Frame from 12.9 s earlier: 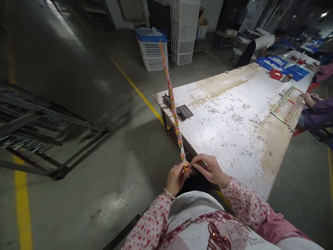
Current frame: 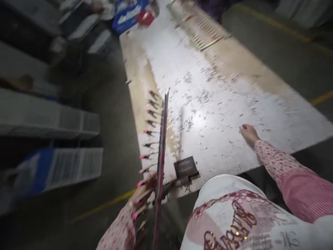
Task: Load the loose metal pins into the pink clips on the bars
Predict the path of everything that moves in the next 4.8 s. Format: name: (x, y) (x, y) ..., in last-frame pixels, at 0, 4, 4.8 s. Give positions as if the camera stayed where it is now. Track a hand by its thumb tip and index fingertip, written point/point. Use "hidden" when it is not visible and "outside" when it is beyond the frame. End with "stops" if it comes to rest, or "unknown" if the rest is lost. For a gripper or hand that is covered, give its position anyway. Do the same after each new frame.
right hand: (241, 129)/(240, 126) (210, 134)/(209, 136) (214, 140)/(213, 140)

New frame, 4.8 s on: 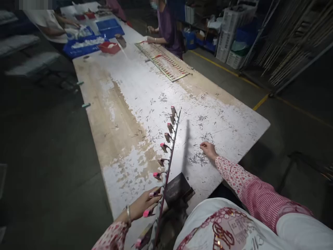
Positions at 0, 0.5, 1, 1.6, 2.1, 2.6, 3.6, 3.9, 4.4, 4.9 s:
bar with pink and tan clips: hidden (168, 160) (168, 160) (179, 151) (179, 152) (177, 153) (174, 153) stops
small metal pin: hidden (195, 139) (184, 114) (180, 106) hidden hidden hidden hidden hidden hidden
right hand: (201, 148)/(200, 149) (195, 137)/(196, 138) (183, 110)/(185, 113) (179, 104)/(183, 107) (178, 105)/(182, 107) (185, 103)/(185, 105) (199, 130)/(199, 129) (198, 131)/(198, 131) (198, 135)/(197, 136) (201, 138)/(200, 139)

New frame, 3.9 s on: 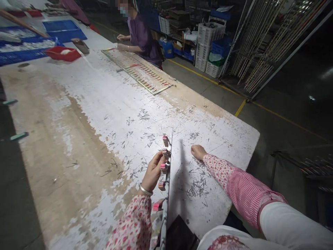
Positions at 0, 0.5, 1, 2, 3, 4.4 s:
left hand: (165, 156)/(168, 152) (166, 155)/(169, 152) (164, 155)/(167, 151) (172, 157)/(175, 154) (162, 160)/(164, 153) (164, 170)/(166, 162)
right hand: (192, 151)/(192, 151) (193, 157)/(192, 157) (198, 161)/(197, 162) (173, 147)/(171, 148) (196, 152)/(196, 153) (199, 155)/(198, 156)

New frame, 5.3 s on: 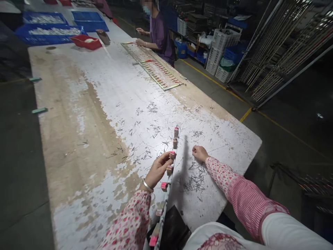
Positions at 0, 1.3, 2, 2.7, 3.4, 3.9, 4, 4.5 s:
bar with pink and tan clips: (168, 183) (170, 185) (159, 189) (164, 188) (159, 191) stops
small metal pin: hidden hidden hidden hidden hidden (180, 163) (174, 165) (161, 167)
left hand: (173, 159)/(175, 154) (177, 161)/(179, 161) (156, 171)/(159, 161) (167, 170)/(173, 166) (162, 169)/(167, 166) (166, 176)/(171, 168) (166, 175)/(171, 170) (166, 173)/(169, 174)
right hand: (194, 153)/(192, 153) (178, 153)/(177, 154) (193, 164)/(193, 163) (192, 159)/(193, 158) (188, 160)/(190, 159) (180, 160)/(183, 161) (174, 164)/(178, 165) (162, 166)/(167, 166)

